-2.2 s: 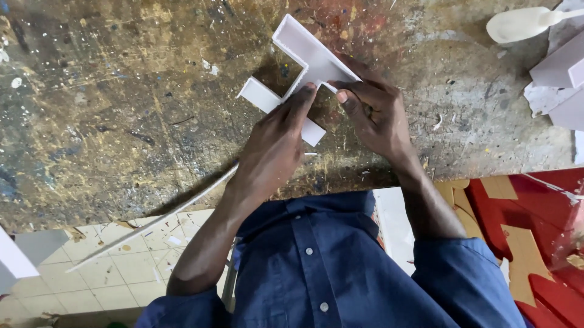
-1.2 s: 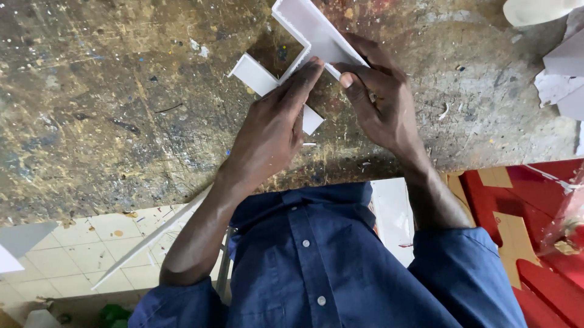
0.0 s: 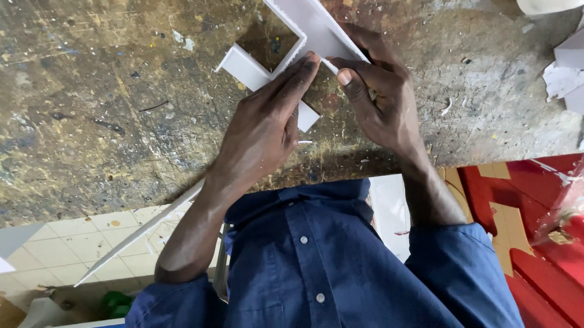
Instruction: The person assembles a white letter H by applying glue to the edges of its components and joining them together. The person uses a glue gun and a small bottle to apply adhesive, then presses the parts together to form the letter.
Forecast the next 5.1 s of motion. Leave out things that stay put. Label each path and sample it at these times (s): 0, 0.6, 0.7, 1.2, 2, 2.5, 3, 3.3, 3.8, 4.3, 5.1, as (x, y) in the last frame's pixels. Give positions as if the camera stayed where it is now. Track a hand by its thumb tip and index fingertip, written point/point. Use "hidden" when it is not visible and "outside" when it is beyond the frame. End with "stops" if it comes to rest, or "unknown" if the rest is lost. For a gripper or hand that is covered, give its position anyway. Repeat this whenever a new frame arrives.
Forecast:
white letter H with long edging strip: (297, 60) (298, 59) (299, 59) (298, 58) (301, 57) (303, 53) (304, 52) (306, 49) (296, 51) (292, 47) (290, 47)
small white glue bottle: (547, 5) (547, 5) (547, 5) (547, 5) outside outside (469, 27) outside outside outside outside
left hand: (294, 108)/(313, 59) (296, 109)/(314, 59) (296, 109)/(314, 59) (298, 110)/(315, 58) (295, 97)/(328, 53) (299, 99)/(328, 54) (298, 99)/(329, 52) (301, 98)/(325, 47) (302, 85)/(313, 80) (305, 79)/(308, 76) (311, 77)/(305, 76)
right hand: (341, 75)/(327, 58) (345, 74)/(329, 53) (344, 74)/(329, 51) (336, 74)/(328, 63) (382, 89)/(370, 55) outside/(544, 19) (442, 48)/(466, 5) (377, 29)/outside (322, 29)/outside (311, 26)/outside (323, 22)/outside

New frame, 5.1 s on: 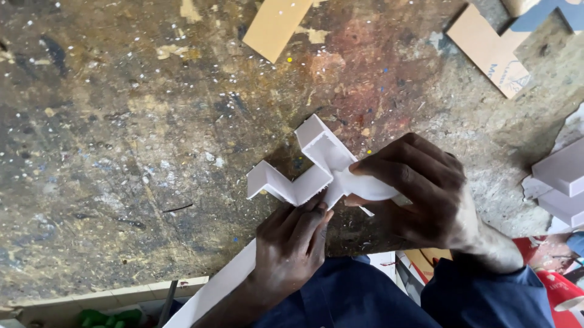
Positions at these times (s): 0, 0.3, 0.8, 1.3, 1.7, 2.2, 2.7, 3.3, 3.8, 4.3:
white letter H with long edging strip: (312, 182) (318, 182) (321, 186) (320, 184) (321, 184) (321, 185) (325, 182) (322, 183) (320, 183) (320, 178)
small white glue bottle: (369, 186) (390, 199) (401, 208) (409, 209) (423, 213) (416, 207) (473, 160) (475, 173) stops
left hand: (330, 212)/(325, 212) (331, 212)/(328, 210) (332, 212)/(329, 212) (325, 210)/(327, 210) (325, 211)/(328, 207) (305, 215)/(341, 195) (319, 208)/(342, 195) (318, 207)/(341, 193) (318, 208)/(339, 191) (320, 214)/(340, 190)
right hand: (350, 199)/(355, 169) (374, 208)/(376, 187) (405, 199)/(377, 195) (418, 194)/(383, 193) (434, 224)/(389, 195) (396, 227)/(396, 198) (448, 154)/(466, 138) (362, 196)/(369, 190) (363, 201)/(363, 199) (359, 203)/(362, 200)

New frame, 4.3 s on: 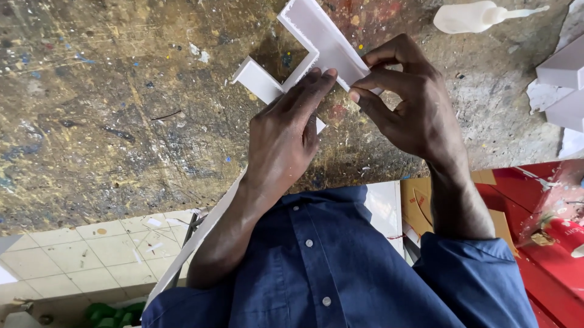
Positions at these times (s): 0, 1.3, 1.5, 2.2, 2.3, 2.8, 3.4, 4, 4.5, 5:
left hand: (313, 126)/(329, 73) (285, 121)/(310, 78) (287, 119)/(310, 80) (282, 121)/(310, 78) (281, 110)/(310, 81) (273, 117)/(294, 91) (281, 125)/(299, 93) (277, 129)/(301, 88) (282, 122)/(301, 90) (283, 117)/(301, 88)
right hand: (351, 93)/(354, 90) (348, 91)/(349, 85) (351, 89)/(349, 77) (358, 87)/(337, 72) (360, 88)/(338, 72) (358, 88)/(337, 73) (358, 87)/(339, 73) (359, 90)/(326, 73) (354, 90)/(317, 73) (363, 86)/(322, 69)

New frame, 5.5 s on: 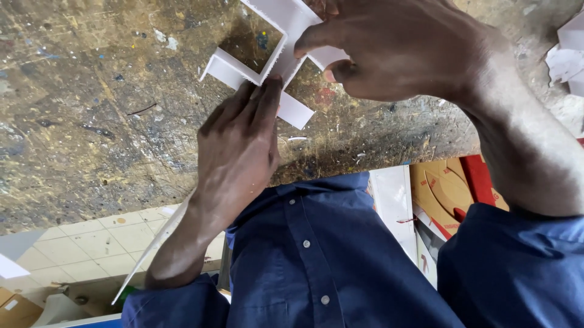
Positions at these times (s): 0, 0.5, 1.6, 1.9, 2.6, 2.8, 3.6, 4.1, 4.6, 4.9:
left hand: (266, 120)/(275, 77) (266, 112)/(278, 77) (271, 113)/(277, 77) (267, 113)/(276, 69) (265, 120)/(279, 78) (263, 113)/(279, 80) (272, 112)/(292, 62) (271, 114)/(299, 65) stops
right hand: (344, 68)/(295, 50) (345, 70)/(297, 48) (346, 70)/(299, 56) (343, 69)/(303, 57) (344, 69)/(292, 48) (343, 68)/(295, 47) (337, 67)/(308, 41) (333, 72)/(313, 51) (336, 73)/(314, 53) (334, 69)/(314, 48)

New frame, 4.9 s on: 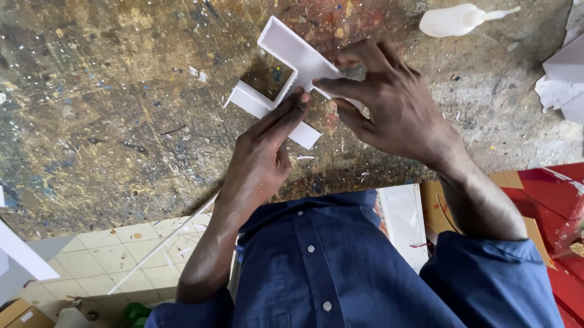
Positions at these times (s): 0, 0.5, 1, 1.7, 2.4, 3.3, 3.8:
white letter H with long edging strip: (295, 89) (298, 92) (297, 94) (282, 118) (282, 111) (279, 188) (304, 81)
left hand: (277, 147)/(307, 96) (287, 127)/(297, 109) (280, 118)/(291, 111) (278, 138)/(271, 118) outside (194, 121)/(158, 122) (269, 129)/(286, 97)
right hand: (338, 101)/(321, 85) (324, 87)/(303, 94) (330, 84)/(305, 91) (323, 92)/(311, 93) (299, 55)/(280, 54) (262, 31)/outside (384, 221)/(407, 81)

